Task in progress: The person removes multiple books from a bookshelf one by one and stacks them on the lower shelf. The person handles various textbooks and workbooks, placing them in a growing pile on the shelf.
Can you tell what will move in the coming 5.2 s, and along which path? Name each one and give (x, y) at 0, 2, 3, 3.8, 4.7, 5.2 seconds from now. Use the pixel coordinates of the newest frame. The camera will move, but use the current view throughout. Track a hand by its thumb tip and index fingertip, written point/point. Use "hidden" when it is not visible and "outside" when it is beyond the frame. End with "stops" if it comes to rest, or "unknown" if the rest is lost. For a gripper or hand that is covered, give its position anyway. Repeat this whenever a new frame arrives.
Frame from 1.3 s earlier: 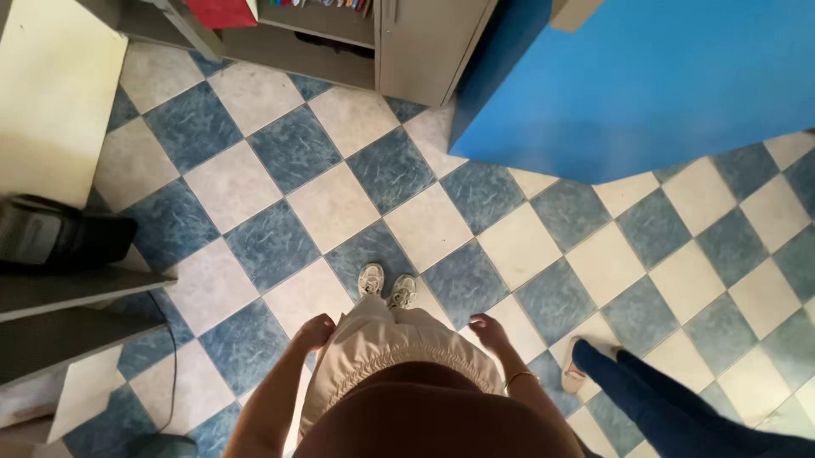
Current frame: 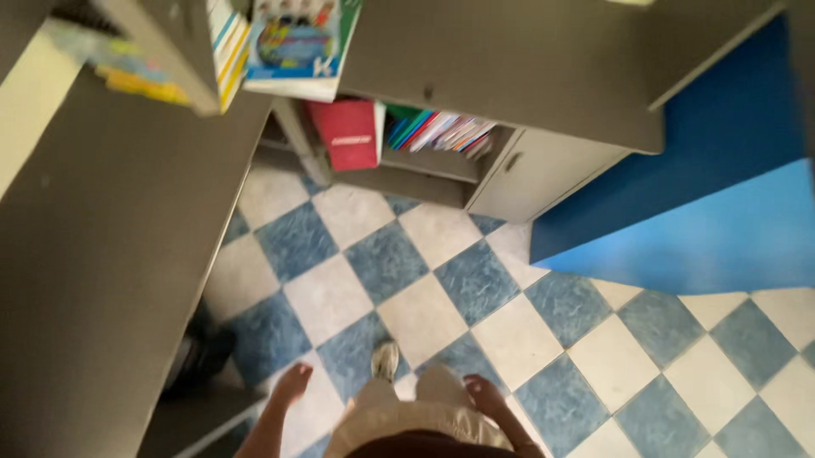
Filipino K textbook with globe cover: (295, 41) (295, 41) (275, 33) (331, 65) (331, 70) (343, 75)
green Science textbook: (349, 23) (349, 23) (329, 15) (380, 36) (375, 39) (341, 13)
left hand: (322, 357)/(321, 358) (268, 95)/(264, 94) (302, 77)/(289, 61) (328, 86)/(329, 107) (317, 51)/(314, 79) (327, 83)/(312, 73)
right hand: (464, 390)/(463, 393) (345, 116)/(344, 113) (398, 110)/(394, 118) (409, 83)/(405, 80) (366, 104)/(373, 93) (390, 84)/(407, 76)

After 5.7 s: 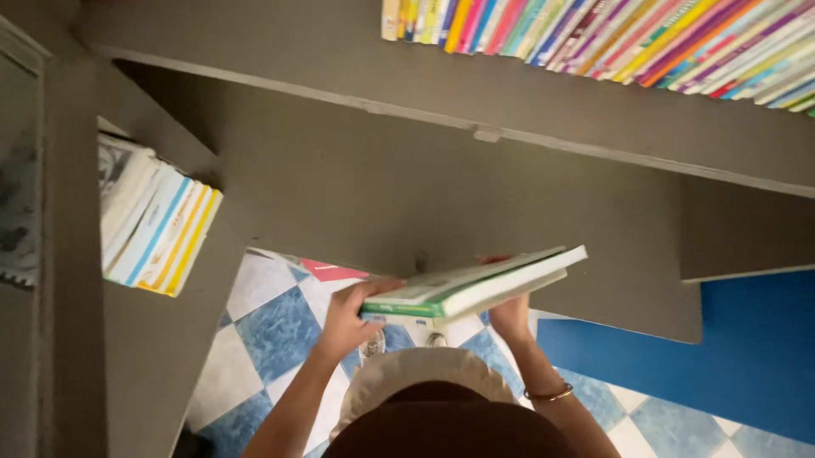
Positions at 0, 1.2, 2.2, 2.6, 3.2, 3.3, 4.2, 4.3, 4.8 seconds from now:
Filipino K textbook with globe cover: (461, 280) (442, 284) (575, 305) (499, 269) (497, 271) (495, 271) (588, 291) (618, 289) (597, 284)
green Science textbook: (471, 293) (454, 273) (652, 329) (616, 286) (649, 277) (659, 277) (698, 321) (698, 321) hidden
left hand: (400, 321)/(390, 284) (419, 286)/(413, 269) (534, 295)/(519, 283) (481, 267)/(462, 257) (471, 271)/(454, 246) (470, 269)/(454, 245) (544, 290)/(546, 264) (562, 297)/(558, 276) (558, 327)/(524, 306)
right hand: (472, 283)/(491, 258) (481, 279)/(495, 266) (624, 347)/(612, 341) (669, 309)/(663, 318) (599, 328)/(617, 293) (628, 327)/(636, 297) (637, 333)/(614, 317) (708, 334)/(644, 310) (648, 330)/(677, 331)

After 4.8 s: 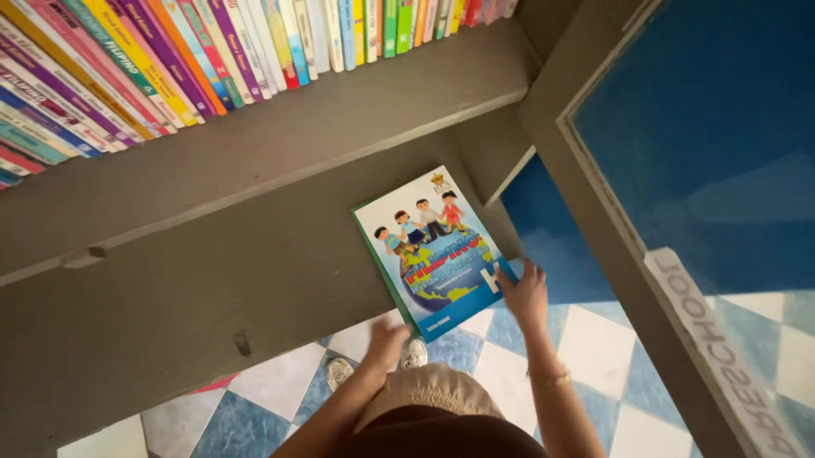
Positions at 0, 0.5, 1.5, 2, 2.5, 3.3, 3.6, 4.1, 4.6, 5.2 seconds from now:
Filipino K textbook with globe cover: (433, 252) (435, 232) (384, 237) stops
bunch of books with yellow Reading cover: outside outside outside outside outside outside outside outside (172, 413) (227, 331)
left hand: (412, 319)/(386, 312) (421, 296)/(411, 294) unknown

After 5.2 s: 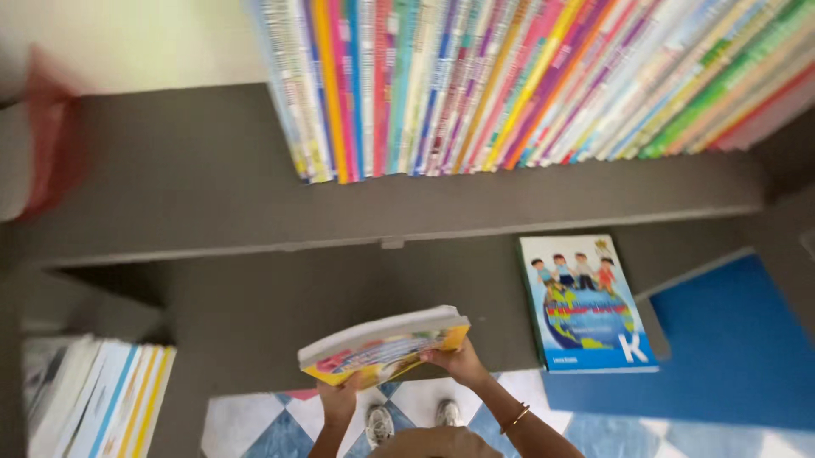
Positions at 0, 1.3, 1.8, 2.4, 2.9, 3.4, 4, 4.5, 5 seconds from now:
bunch of books with yellow Reading cover: (386, 349) (599, 298) (581, 297) (587, 301) stops
bunch of books with orange Writing cover: (283, 89) (283, 89) (283, 89) (257, 77) (248, 73) (259, 73) (208, 257) (364, 399) (412, 344)
left hand: (360, 364)/(346, 351) (480, 371)/(484, 353) (280, 171)/(272, 150) (257, 116)/(234, 79) (296, 116)/(243, 69) (290, 115)/(237, 91) (236, 377)/(188, 347) (310, 426)/(308, 402) (380, 358)/(374, 352)
right hand: (421, 357)/(425, 340) (550, 347)/(564, 326) (534, 308)/(540, 294) (303, 149)/(273, 106) (301, 150)/(285, 100) (311, 158)/(290, 108) (308, 259)/(317, 166) (409, 374)/(410, 360) (439, 356)/(438, 346)

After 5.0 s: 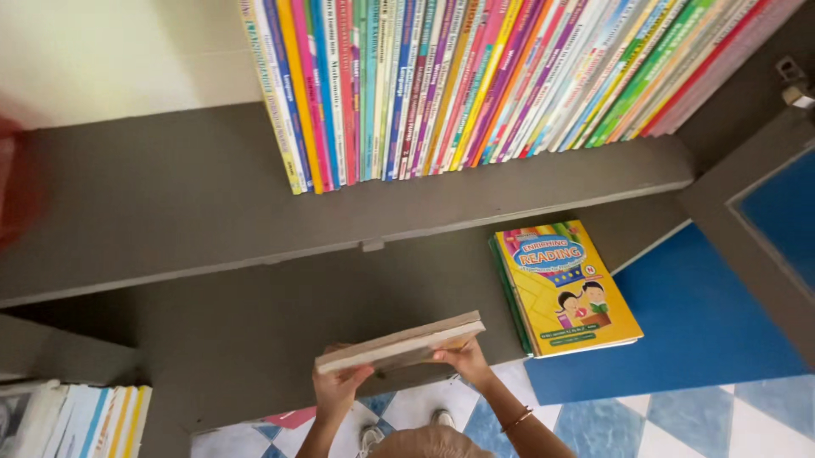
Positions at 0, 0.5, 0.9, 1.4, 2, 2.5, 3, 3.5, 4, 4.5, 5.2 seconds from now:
bunch of books with orange Writing cover: (401, 349) (461, 327) (552, 298) (569, 288) (562, 287) (559, 279) stops
bunch of books with orange and white Halinang Bumasa cover: (270, 95) (270, 95) (270, 95) (270, 95) (270, 95) (270, 95) (216, 65) (223, 51) (208, 74) (259, 308) (397, 338)
left hand: (371, 365)/(364, 360) (433, 328)/(415, 316) (514, 305)/(499, 285) (544, 348)/(507, 311) (526, 360)/(525, 318) (251, 109)/(205, 72) (228, 105)/(224, 63) (243, 98)/(199, 59) (233, 147)/(209, 138) (233, 394)/(207, 383) (364, 360)/(350, 346)
right hand: (429, 356)/(427, 346) (496, 345)/(503, 335) (587, 303)/(601, 311) (625, 334)/(656, 340) (658, 328)/(664, 324) (327, 192)/(321, 152) (285, 166)/(259, 109) (277, 171)/(271, 118) (293, 164)/(268, 123) (356, 293)/(359, 262) (415, 349)/(430, 328)

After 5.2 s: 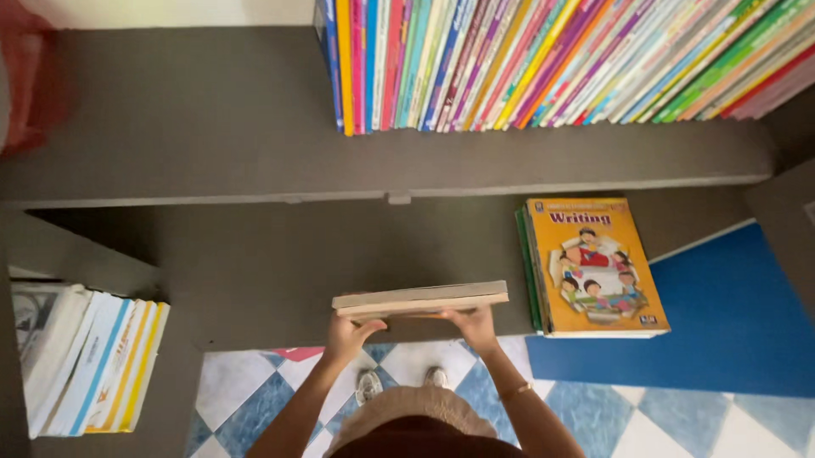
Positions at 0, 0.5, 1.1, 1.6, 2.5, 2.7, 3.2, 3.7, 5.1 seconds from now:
bunch of books with orange and white Halinang Bumasa cover: (420, 303) (487, 301) (605, 263) (603, 262) (614, 264) stops
dark blue book and yellow book bunch: (337, 66) (337, 66) (337, 66) (337, 66) (337, 66) (337, 66) (337, 66) outside (391, 360)
left hand: (387, 320)/(373, 304) (461, 332)/(443, 305) (577, 269)/(553, 255) (592, 347)/(555, 291) (581, 303)/(608, 285) (442, 138)/(427, 90) outside outside (262, 370)/(267, 343)
right hand: (437, 316)/(454, 298) (507, 333)/(530, 320) (643, 288)/(666, 285) (651, 311)/(673, 332) (645, 316)/(699, 327) (643, 279)/(729, 286) (344, 154)/(341, 76) (308, 115)/(317, 23) (420, 289)/(391, 277)

